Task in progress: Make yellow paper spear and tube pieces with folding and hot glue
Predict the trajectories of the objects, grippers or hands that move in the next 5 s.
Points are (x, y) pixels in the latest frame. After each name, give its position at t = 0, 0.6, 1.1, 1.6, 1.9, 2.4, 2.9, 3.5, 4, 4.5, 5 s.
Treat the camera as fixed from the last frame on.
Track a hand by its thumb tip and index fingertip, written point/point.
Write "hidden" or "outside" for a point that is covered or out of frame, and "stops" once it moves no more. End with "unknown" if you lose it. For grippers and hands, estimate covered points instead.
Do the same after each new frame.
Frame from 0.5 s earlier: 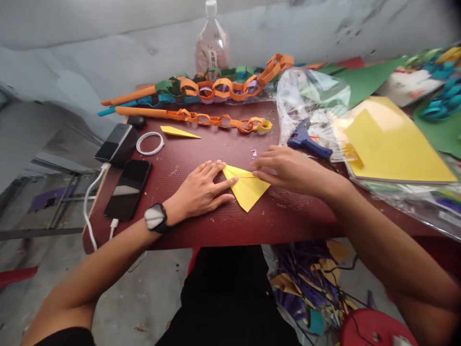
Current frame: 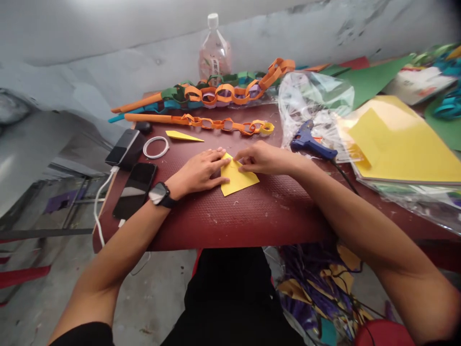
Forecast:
folded yellow paper: (236, 177) (234, 176) (230, 175) (226, 175) (225, 175) (225, 174) (227, 174) (225, 175) (227, 174) (227, 173) (229, 168)
left hand: (228, 180)/(230, 161) (226, 186)/(230, 161) (230, 188)/(232, 163) (230, 187)/(235, 164) (231, 187)/(235, 165) (232, 184)/(234, 166) (231, 186)/(233, 165) (226, 192)/(233, 163) (213, 187)/(229, 174) (217, 182)/(223, 185) (225, 175)/(227, 177)
right hand: (239, 169)/(234, 165) (247, 170)/(237, 170) (241, 180)/(236, 183) (232, 175)/(236, 178) (231, 174)/(236, 177) (233, 172)/(232, 173) (235, 172)/(240, 170) (234, 173)/(235, 172) (235, 172)/(235, 177) stops

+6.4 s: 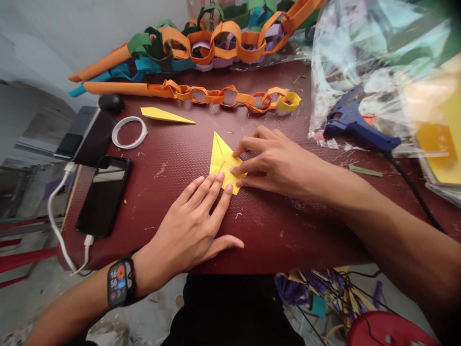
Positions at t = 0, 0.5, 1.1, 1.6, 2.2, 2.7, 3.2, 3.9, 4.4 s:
left hand: (244, 242)/(232, 186) (243, 240)/(234, 186) (246, 237)/(233, 188) (241, 230)/(234, 189) (259, 215)/(244, 175) (221, 173)/(224, 154) (224, 175)/(223, 156) (223, 175)/(223, 155) (224, 175)/(219, 145)
right hand: (235, 179)/(236, 181) (238, 170)/(232, 175) (240, 168)/(241, 176) (235, 167)/(237, 167) (237, 161)/(243, 158) (237, 160)/(246, 158) (237, 155)/(239, 155) (237, 153)/(240, 164) (235, 157)/(232, 166)

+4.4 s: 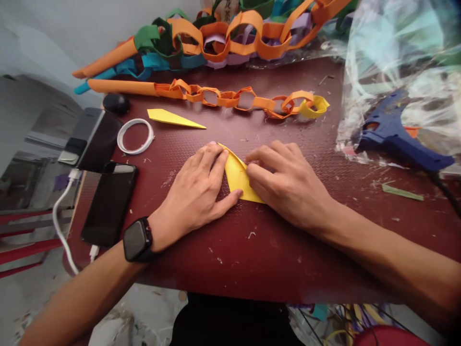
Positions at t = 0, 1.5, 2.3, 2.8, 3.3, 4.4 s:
left hand: (236, 187)/(230, 153) (236, 190)/(232, 154) (237, 191)/(242, 161) (235, 192)/(245, 165) (231, 192)/(251, 174) (234, 192)/(248, 176)
right hand: (250, 169)/(244, 178) (248, 181)/(245, 188) (263, 193)/(246, 188) (267, 196)/(254, 189) (267, 200)/(259, 191) (274, 201)/(275, 192)

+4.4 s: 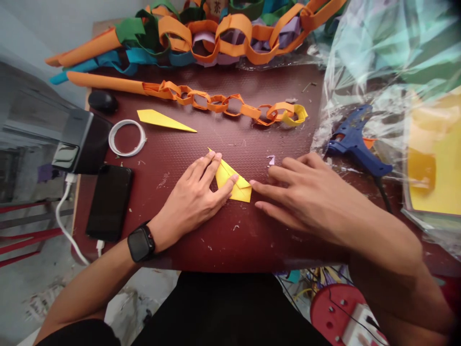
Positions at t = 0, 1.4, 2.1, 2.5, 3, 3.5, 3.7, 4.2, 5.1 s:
folded yellow paper: (233, 181) (230, 181) (229, 176) (229, 173) (234, 167) stops
left hand: (223, 191)/(235, 178) (225, 192)/(221, 159) (226, 185)/(223, 161) (220, 182)/(223, 162) (226, 187)/(225, 182) (233, 207)/(234, 199) (229, 204)/(228, 199) (222, 210)/(225, 203) (227, 221)/(228, 199)
right hand: (255, 200)/(257, 191) (251, 205)/(252, 198) (240, 187)/(239, 184) (247, 181)/(242, 178) (243, 179)/(242, 180) (242, 168)/(246, 168) (242, 165)/(248, 170) (243, 166)/(247, 169) (240, 163)/(245, 167)

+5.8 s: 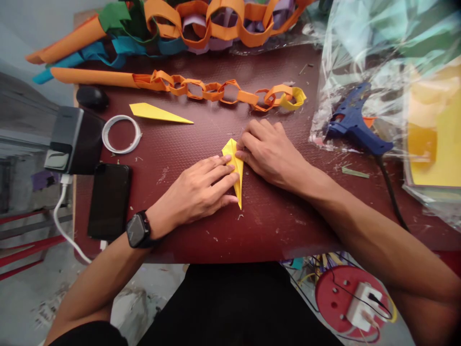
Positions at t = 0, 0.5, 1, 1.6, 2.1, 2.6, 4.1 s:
folded yellow paper: (236, 167) (235, 167) (235, 166) (233, 164) (217, 151) stops
left hand: (240, 202)/(239, 179) (239, 203)/(240, 179) (239, 197)/(240, 179) (235, 189)/(238, 175) (226, 178)/(230, 158) (226, 178)/(232, 160) (220, 178)/(237, 164)
right hand: (237, 150)/(237, 151) (236, 150)/(237, 150) (242, 150)/(241, 152) (242, 153)/(240, 152) (241, 172)/(245, 177) (244, 182)/(252, 187) (245, 188)/(245, 187)

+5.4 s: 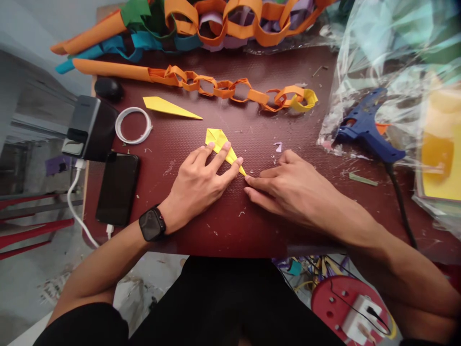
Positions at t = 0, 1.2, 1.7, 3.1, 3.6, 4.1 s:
folded yellow paper: (223, 148) (226, 148) (228, 156) stops
left hand: (225, 174)/(241, 162) (226, 174)/(241, 160) (235, 186)/(239, 167) (228, 217)/(241, 195) stops
right hand: (249, 189)/(257, 195) (253, 189)/(265, 196) (251, 174)/(243, 174) (235, 161)/(228, 144) (230, 165)/(228, 146) (232, 157)/(230, 132)

